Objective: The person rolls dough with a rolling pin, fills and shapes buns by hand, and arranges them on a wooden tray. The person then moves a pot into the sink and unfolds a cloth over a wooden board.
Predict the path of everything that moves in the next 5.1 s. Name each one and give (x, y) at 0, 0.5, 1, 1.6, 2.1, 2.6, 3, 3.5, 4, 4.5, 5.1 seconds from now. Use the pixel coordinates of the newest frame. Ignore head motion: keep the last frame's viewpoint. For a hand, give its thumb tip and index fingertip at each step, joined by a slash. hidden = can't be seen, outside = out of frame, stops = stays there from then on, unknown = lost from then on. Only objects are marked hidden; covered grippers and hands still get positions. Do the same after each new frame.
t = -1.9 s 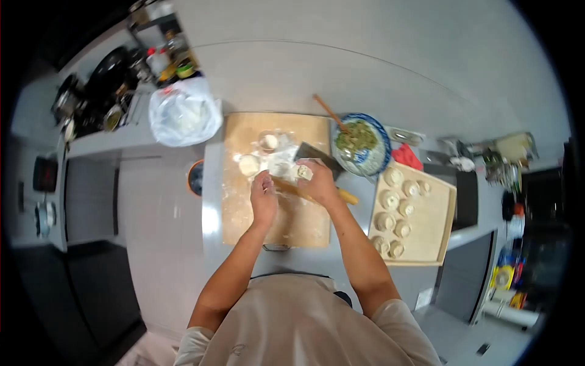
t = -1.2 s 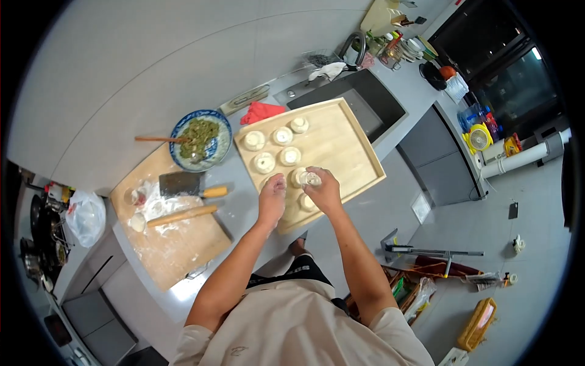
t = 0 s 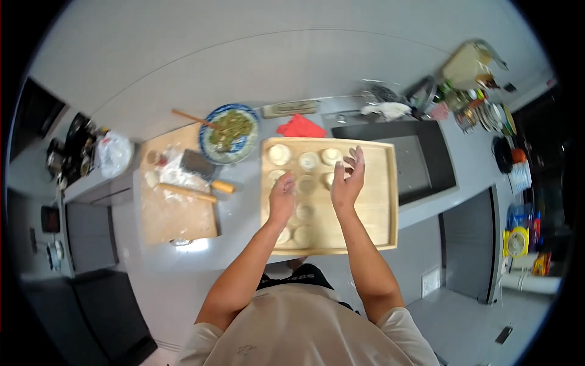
round dough piece (bun wrapper): (152, 178) (152, 178) (152, 178) (151, 184) (155, 202) (156, 207) stops
wooden rolling pin: (187, 192) (187, 192) (189, 192) (191, 198) (201, 199) (202, 200) (195, 204) (173, 204) (171, 197) (177, 219) (174, 212)
left hand: (291, 189)/(291, 174) (181, 202)/(179, 189) (153, 198)/(150, 188) (152, 187)/(147, 177) (157, 207)/(150, 196) (166, 209)/(156, 194) (148, 213)/(145, 205) (145, 201)/(138, 193) (146, 196)/(140, 186) (146, 215)/(144, 208) (148, 207)/(139, 198)
right hand: (340, 164)/(360, 147) (185, 199)/(180, 191) (170, 198)/(167, 188) (172, 200)/(168, 195) (181, 199)/(178, 187) (182, 200)/(180, 189) (182, 210)/(181, 198) (165, 208)/(164, 190) (160, 198)/(161, 179) (177, 221)/(174, 212) (166, 207)/(171, 186)

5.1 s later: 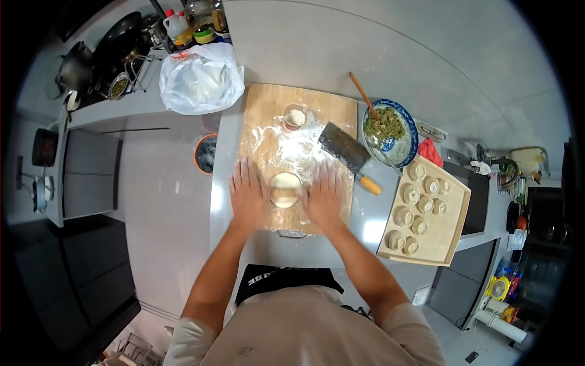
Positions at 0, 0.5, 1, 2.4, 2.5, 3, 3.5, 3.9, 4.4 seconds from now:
wooden rolling pin: (292, 193) (300, 194) (294, 184) (294, 182) (295, 182) (292, 183) (294, 186) (296, 212) (296, 184)
left hand: (269, 182)/(251, 163) (277, 180)/(277, 171) (268, 166)/(255, 146) (270, 164)/(255, 146) (271, 164)/(254, 145) (270, 164)/(253, 144) (278, 171)/(277, 156) (268, 202)/(264, 201) (272, 159)/(255, 140)
right hand: (301, 190)/(320, 166) (317, 200)/(317, 187) (309, 171)/(330, 150) (309, 168)/(328, 146) (310, 165)/(330, 144) (302, 169)/(322, 145) (305, 181)/(316, 159) (315, 221)/(316, 210) (311, 167)/(330, 145)

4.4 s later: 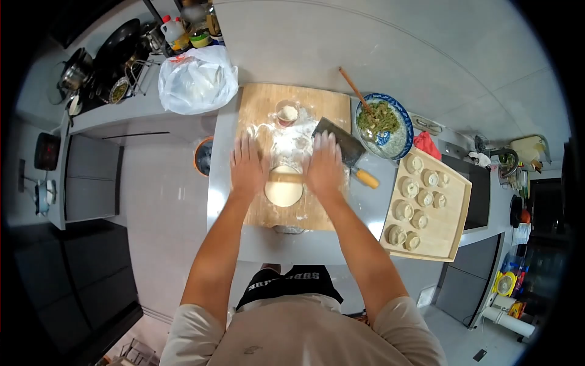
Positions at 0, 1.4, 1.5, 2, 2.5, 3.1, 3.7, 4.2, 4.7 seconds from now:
round dough piece (bun wrapper): (284, 187) (280, 191) (280, 192) (285, 195) (300, 194) (331, 170) (357, 151) (352, 145) (350, 142)
wooden rolling pin: (291, 178) (290, 196) (303, 178) (314, 171) stops
metal spoon: hidden hidden hidden (377, 146) (377, 146) (377, 146) (382, 139) (379, 139) (388, 131)
left hand: (266, 154)/(249, 136) (256, 189)/(246, 172) (251, 186)/(245, 171) (278, 189)/(272, 183) (277, 177)/(283, 180) (318, 151)/(338, 146) (342, 135)/(358, 133) (335, 127)/(353, 127) (334, 124)/(350, 126)
right hand: (305, 160)/(322, 138) (306, 208)/(308, 192) (319, 195)/(322, 183) (290, 216)/(292, 206) (300, 197)/(301, 192) (392, 178)/(395, 169) (400, 141)/(399, 139) (395, 153)/(393, 144) (401, 144)/(401, 141)

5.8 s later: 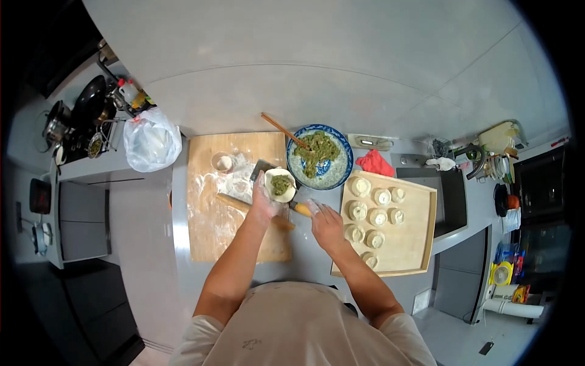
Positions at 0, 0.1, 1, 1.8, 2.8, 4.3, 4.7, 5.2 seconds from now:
round dough piece (bun wrapper): (280, 185) (278, 184) (291, 189) (279, 186) (288, 190) (277, 197) (264, 211) (255, 219)
metal spoon: (294, 198) (300, 188) (323, 178) (295, 195) (321, 183) (290, 217) (285, 221) (273, 222)
left hand: (263, 170)/(281, 166) (260, 169)/(278, 165) (276, 173)/(290, 173) (263, 169)/(279, 167) (274, 174)/(288, 173) (256, 181)/(275, 177) (244, 193)/(262, 191) (238, 201)/(251, 200)
right hand: (314, 212)/(310, 200) (318, 212)/(314, 200) (334, 196)/(331, 186) (318, 215)/(316, 203) (338, 207)/(334, 197) (312, 245)/(301, 233) (313, 243)/(311, 231) (303, 244)/(300, 236)

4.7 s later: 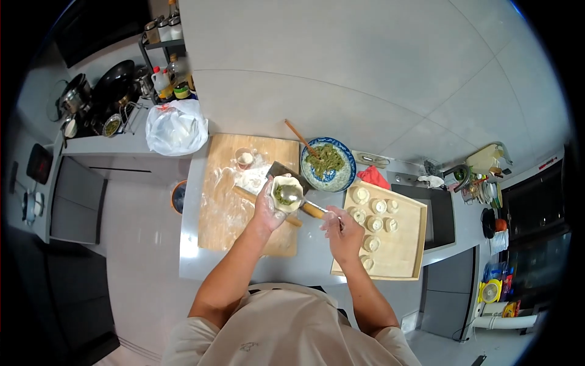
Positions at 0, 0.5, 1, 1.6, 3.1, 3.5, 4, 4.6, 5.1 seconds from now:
round dough piece (bun wrapper): (287, 194) (278, 200) (289, 207) (298, 205) (295, 191) (263, 211) (238, 234) (264, 250) (255, 247)
metal spoon: (305, 202) (297, 201) (309, 208) (315, 205) (322, 184) stops
left hand: (271, 177)/(288, 176) (265, 183)/(278, 182) (282, 185)/(299, 192) (293, 184)/(308, 192) (284, 173)/(299, 174) (264, 210)/(261, 191) (244, 237)/(240, 219) (268, 248)/(268, 234) (261, 246)/(268, 231)
right hand: (331, 218)/(329, 209) (324, 216)/(321, 211) (339, 216)/(331, 211) (348, 211)/(341, 207) (316, 210)/(309, 203) (274, 224)/(279, 216) (253, 242)/(257, 236) (276, 253)/(278, 244) (270, 253)/(271, 247)

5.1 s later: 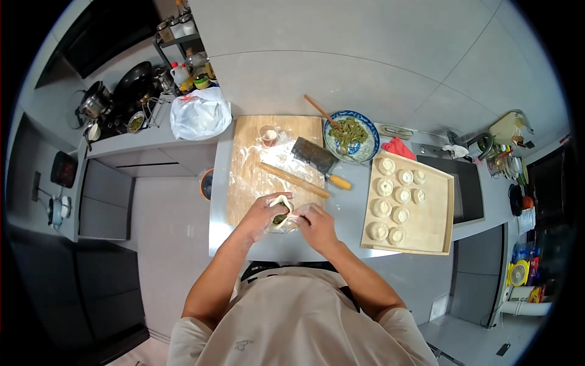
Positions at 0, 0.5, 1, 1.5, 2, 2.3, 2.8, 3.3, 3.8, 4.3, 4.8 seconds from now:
round dough piece (bun wrapper): (282, 212) (265, 208) (267, 195) (272, 198) (273, 190) (272, 192) (273, 196) (274, 197) (267, 192) (270, 189) (273, 185)
left hand: (287, 211)/(294, 197) (270, 205)/(282, 197) (268, 194)/(269, 182) (277, 198)/(279, 186) (274, 189)/(276, 177) (274, 193)/(275, 178) (279, 197)/(283, 187) (276, 193)/(279, 180) (273, 191)/(274, 178) (274, 192)/(280, 180) (265, 170)/(276, 169)
right hand: (296, 218)/(297, 212) (278, 211)/(281, 205) (276, 208)/(280, 198) (287, 210)/(284, 204) (284, 199)/(287, 195) (280, 204)/(286, 193) (285, 206)/(281, 198) (286, 202)/(288, 194) (280, 204)/(280, 196) (285, 197)/(282, 189) (284, 192)/(287, 186)

